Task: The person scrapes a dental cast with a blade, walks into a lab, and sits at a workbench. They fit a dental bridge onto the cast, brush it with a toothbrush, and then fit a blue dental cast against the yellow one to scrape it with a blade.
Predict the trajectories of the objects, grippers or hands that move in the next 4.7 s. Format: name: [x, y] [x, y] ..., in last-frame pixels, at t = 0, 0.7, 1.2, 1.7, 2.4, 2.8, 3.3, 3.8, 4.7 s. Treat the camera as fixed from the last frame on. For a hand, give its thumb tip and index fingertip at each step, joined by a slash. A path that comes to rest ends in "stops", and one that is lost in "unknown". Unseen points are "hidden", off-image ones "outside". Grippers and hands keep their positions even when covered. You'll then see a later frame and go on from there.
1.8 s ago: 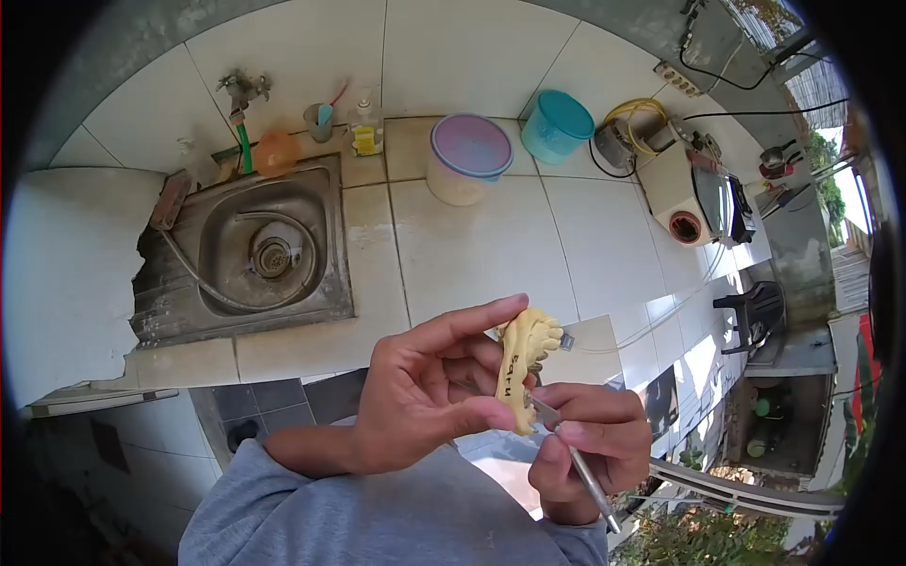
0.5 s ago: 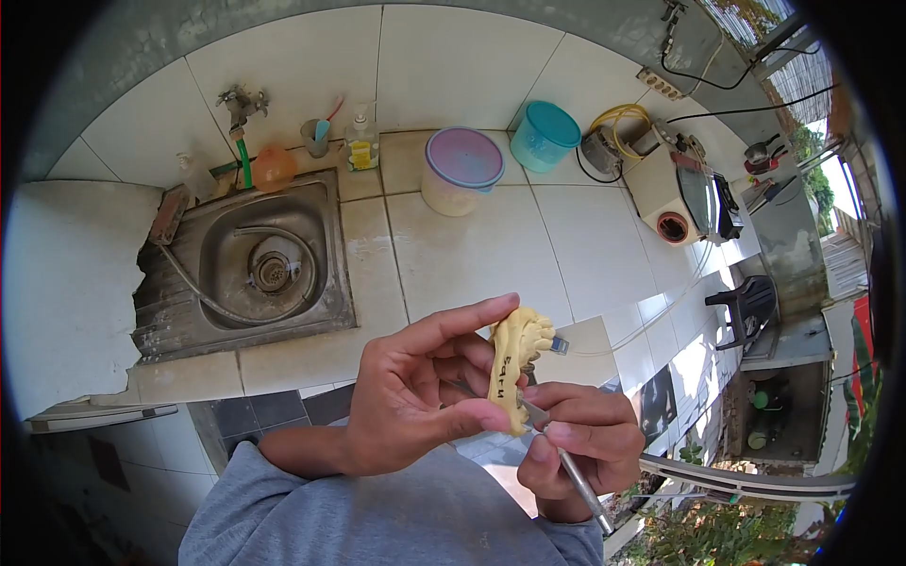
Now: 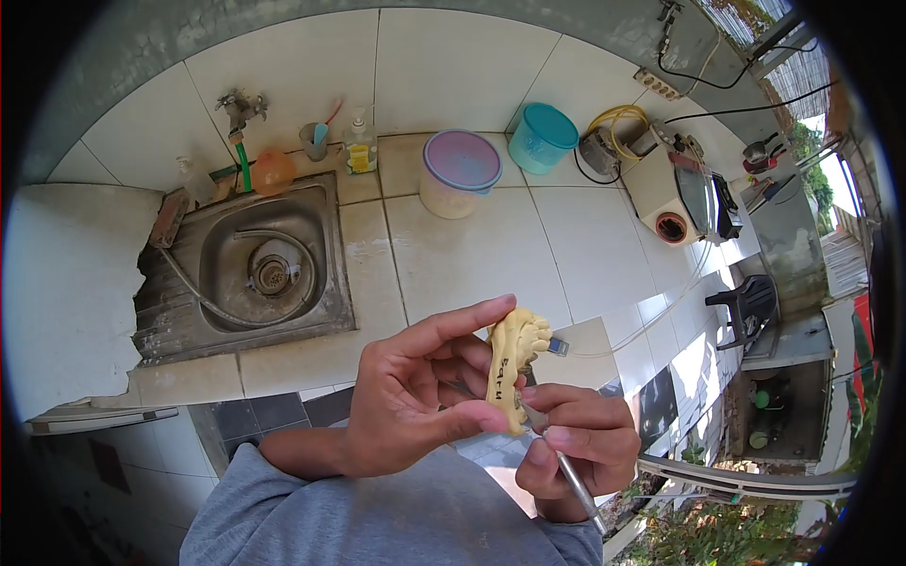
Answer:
yellow dental cast: [511, 364] [525, 359] [537, 364] [543, 377] [548, 381] [546, 379] [541, 379] [536, 356] [537, 352]
metal scalpel: [565, 467] [590, 461] [604, 460] [602, 467] [594, 469] [592, 470] [586, 473] [624, 432] [646, 418]
left hand: [504, 426]/[498, 295] [521, 428]/[508, 290] [527, 449]/[516, 296] [533, 418]/[534, 320] [540, 419]/[539, 323] [538, 418]/[539, 323] [531, 420]/[535, 320] [524, 423]/[517, 295] [523, 401]/[517, 290]
right hand: [520, 443]/[558, 425] [542, 438]/[576, 414] [554, 434]/[584, 416] [560, 446]/[597, 426] [549, 451]/[586, 432] [550, 453]/[588, 434] [543, 452]/[580, 433] [561, 422]/[585, 394] [665, 377]/[633, 348]

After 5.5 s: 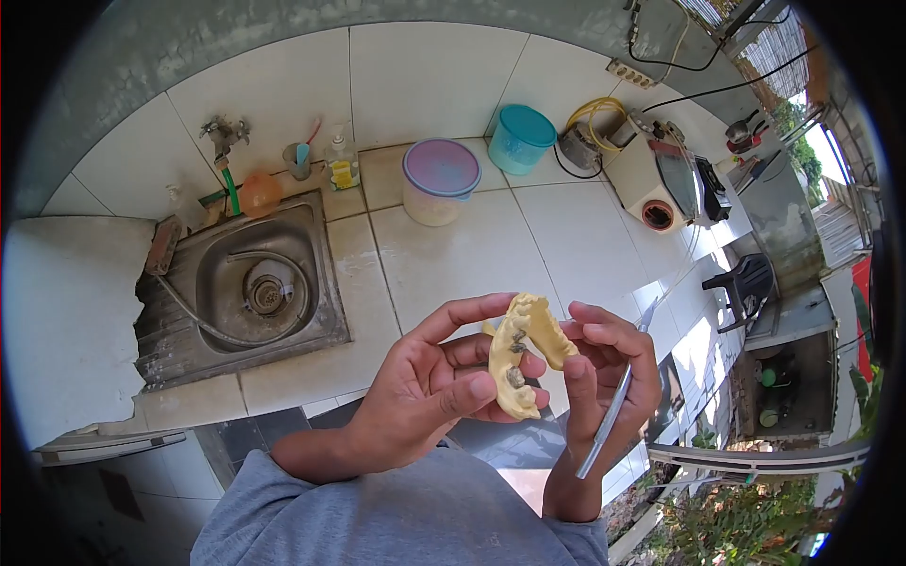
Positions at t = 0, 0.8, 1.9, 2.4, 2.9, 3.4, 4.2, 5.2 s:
yellow dental cast: [521, 340] [552, 361] [558, 351] [547, 318] [523, 305] [487, 339] [519, 361] [551, 345]
metal scalpel: [621, 389] [635, 469] [636, 440] [618, 401] [569, 378] [561, 329] [543, 316] [607, 306]
left hand: [487, 379]/[509, 297] [497, 370]/[543, 332] [526, 401]/[544, 325] [459, 329]/[461, 300] [519, 322]/[515, 273] [486, 325]/[474, 320] [514, 351]/[496, 338] [546, 334]/[522, 314]
right hand: [570, 354]/[595, 326] [528, 434]/[598, 428] [561, 411]/[615, 395] [546, 360]/[601, 343] [531, 343]/[559, 334] [548, 320]/[544, 314] [525, 319]/[528, 320] [588, 305]/[587, 301]

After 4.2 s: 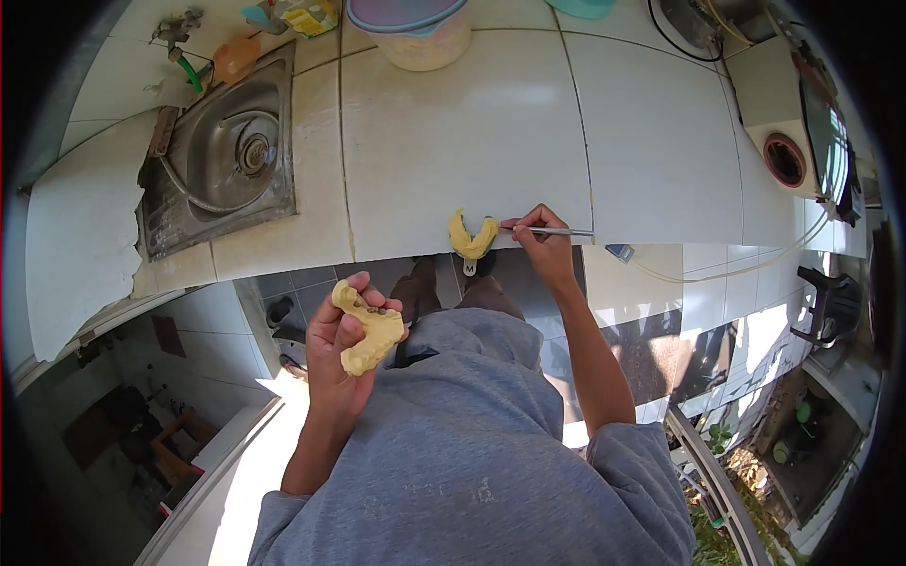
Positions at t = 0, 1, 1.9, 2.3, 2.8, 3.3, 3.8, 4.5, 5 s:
yellow dental cast: [371, 330] [355, 357] [278, 476] [268, 475] [268, 477] [265, 480] [283, 475] [292, 479] [286, 489]
metal scalpel: [548, 231] [577, 307] [407, 535] [389, 553] [391, 558] [416, 543] [402, 533] outside [512, 519]
left hand: [345, 320]/[365, 275] [305, 351]/[354, 267] [233, 484]/[272, 371] [221, 483]/[281, 407] [223, 482]/[279, 413] [220, 486]/[279, 417] [233, 466]/[280, 407] [229, 475]/[302, 391] [230, 504]/[296, 397]
right hand: [516, 226]/[523, 229] [534, 283]/[537, 273] [373, 472]/[360, 502] [352, 493]/[345, 526] [351, 503]/[346, 529] [359, 476]/[332, 504] [361, 463]/[313, 495] [445, 555]/[448, 478] [433, 505]/[468, 428]

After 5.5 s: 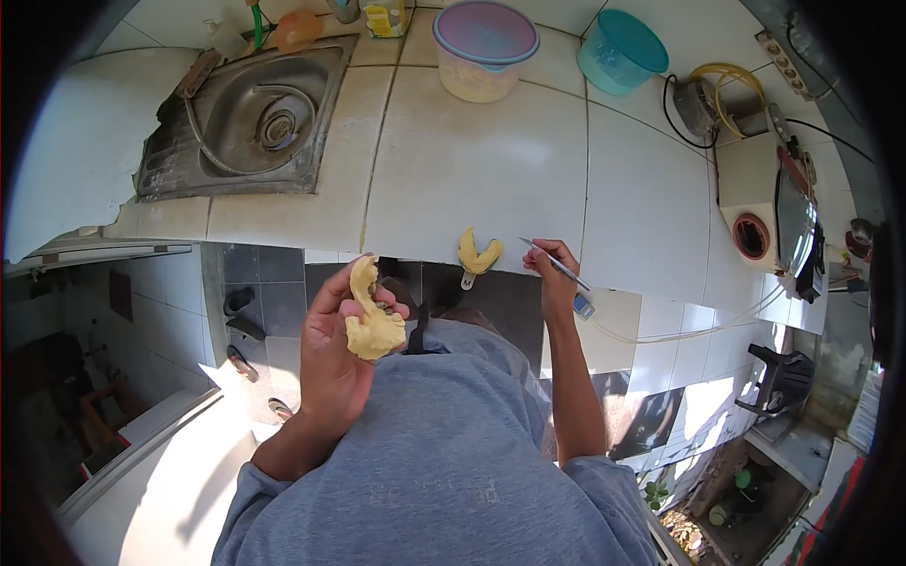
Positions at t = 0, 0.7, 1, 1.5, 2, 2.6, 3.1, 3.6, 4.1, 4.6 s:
yellow dental cast: [372, 316] [367, 306] [364, 310] [363, 314] [367, 315] [419, 337] [403, 410] [387, 433] [377, 443] [379, 447]
metal scalpel: [555, 262] [546, 267] [545, 269] [545, 267] [545, 268] [593, 349] [512, 465] [464, 490] [462, 496] [464, 499]
left hand: [342, 306]/[371, 260] [338, 291]/[363, 255] [342, 296]/[353, 255] [339, 299]/[352, 259] [338, 304]/[357, 264] [384, 332]/[425, 275] [362, 413]/[410, 297] [370, 438]/[383, 334] [341, 450]/[383, 331] [341, 455]/[383, 335]
right hand: [536, 246]/[533, 242] [521, 255]/[524, 260] [521, 256]/[523, 260] [521, 255]/[523, 259] [521, 256]/[523, 260] [558, 324]/[566, 311] [457, 411]/[481, 420] [410, 448]/[442, 444] [412, 453]/[438, 452] [412, 455]/[440, 457]

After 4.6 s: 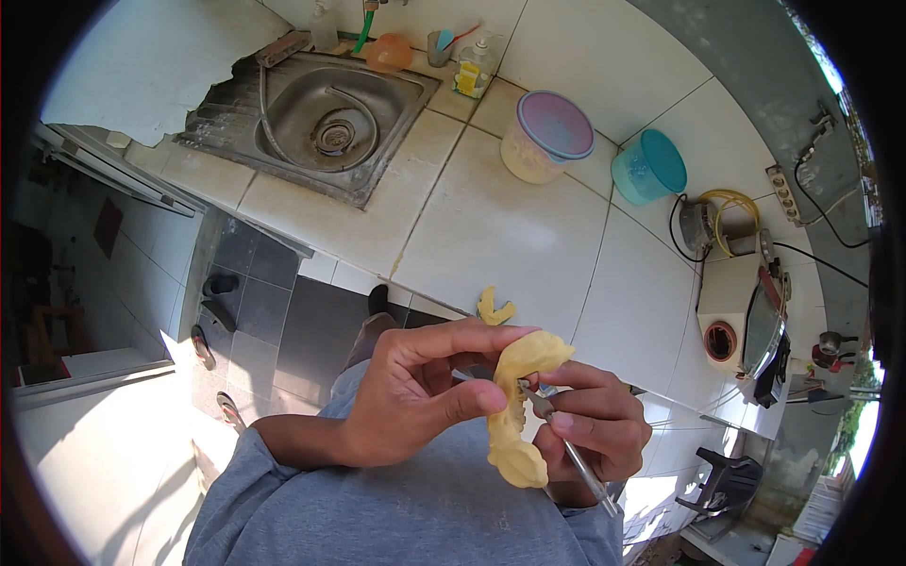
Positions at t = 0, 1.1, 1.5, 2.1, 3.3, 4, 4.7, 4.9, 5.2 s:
yellow dental cast: [511, 406] [510, 406] [504, 406] [502, 403] [524, 375] [525, 359] [522, 354] [519, 351] [538, 337]
metal scalpel: [569, 447] [569, 445] [561, 447] [565, 426] [641, 412] [647, 421] [636, 410] [631, 411] [601, 368]
left hand: [496, 403]/[519, 327] [497, 409]/[522, 327] [488, 409]/[516, 328] [484, 407]/[519, 331] [507, 355]/[538, 320] [514, 332]/[542, 312] [510, 310]/[543, 296] [509, 309]/[539, 295] [519, 330]/[527, 280]
right hand: [524, 419]/[560, 411] [527, 414]/[555, 407] [525, 421]/[555, 411] [502, 394]/[519, 379] [587, 366]/[609, 370] [553, 405]/[600, 386] [577, 373]/[606, 366] [571, 394]/[598, 379] [579, 361]/[553, 317]

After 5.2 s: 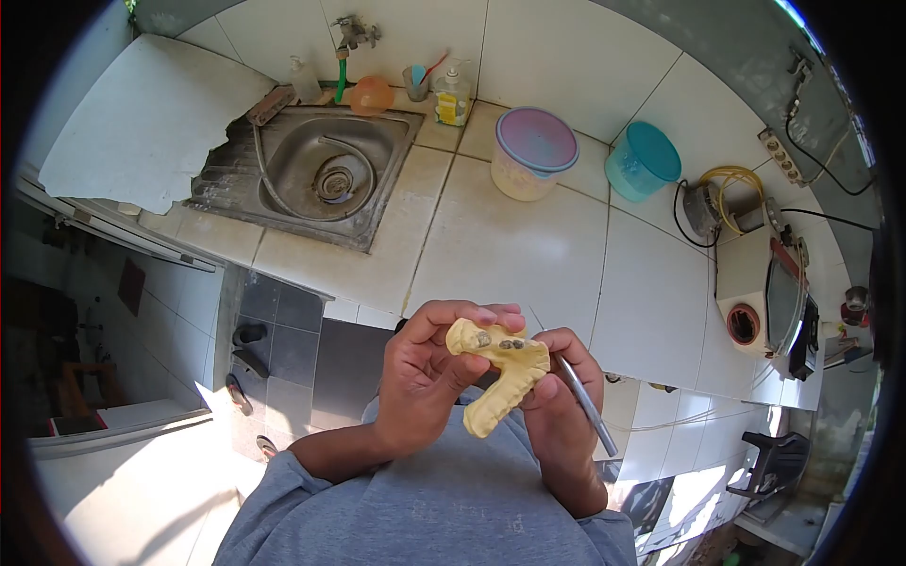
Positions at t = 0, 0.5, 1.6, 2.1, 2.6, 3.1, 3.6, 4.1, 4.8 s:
yellow dental cast: [507, 365] [541, 350] [544, 389] [537, 396] [518, 409] [510, 421] [494, 407] [524, 381] [509, 399]
metal scalpel: [576, 386] [609, 389] [617, 387] [604, 395] [598, 400] [592, 408] [618, 410] [583, 407] [566, 414]
left hand: [483, 361]/[490, 314] [435, 328]/[434, 314] [534, 399]/[538, 329] [525, 414]/[528, 343] [516, 400]/[525, 337] [505, 411]/[518, 349] [484, 378]/[506, 334] [492, 389]/[484, 348] [479, 402]/[480, 395]
right hand: [548, 383]/[527, 343] [554, 376]/[574, 334] [573, 375]/[575, 344] [536, 383]/[550, 362] [533, 399]/[533, 382] [524, 413]/[531, 394] [575, 402]/[581, 385] [550, 405]/[523, 354] [526, 407]/[509, 356]

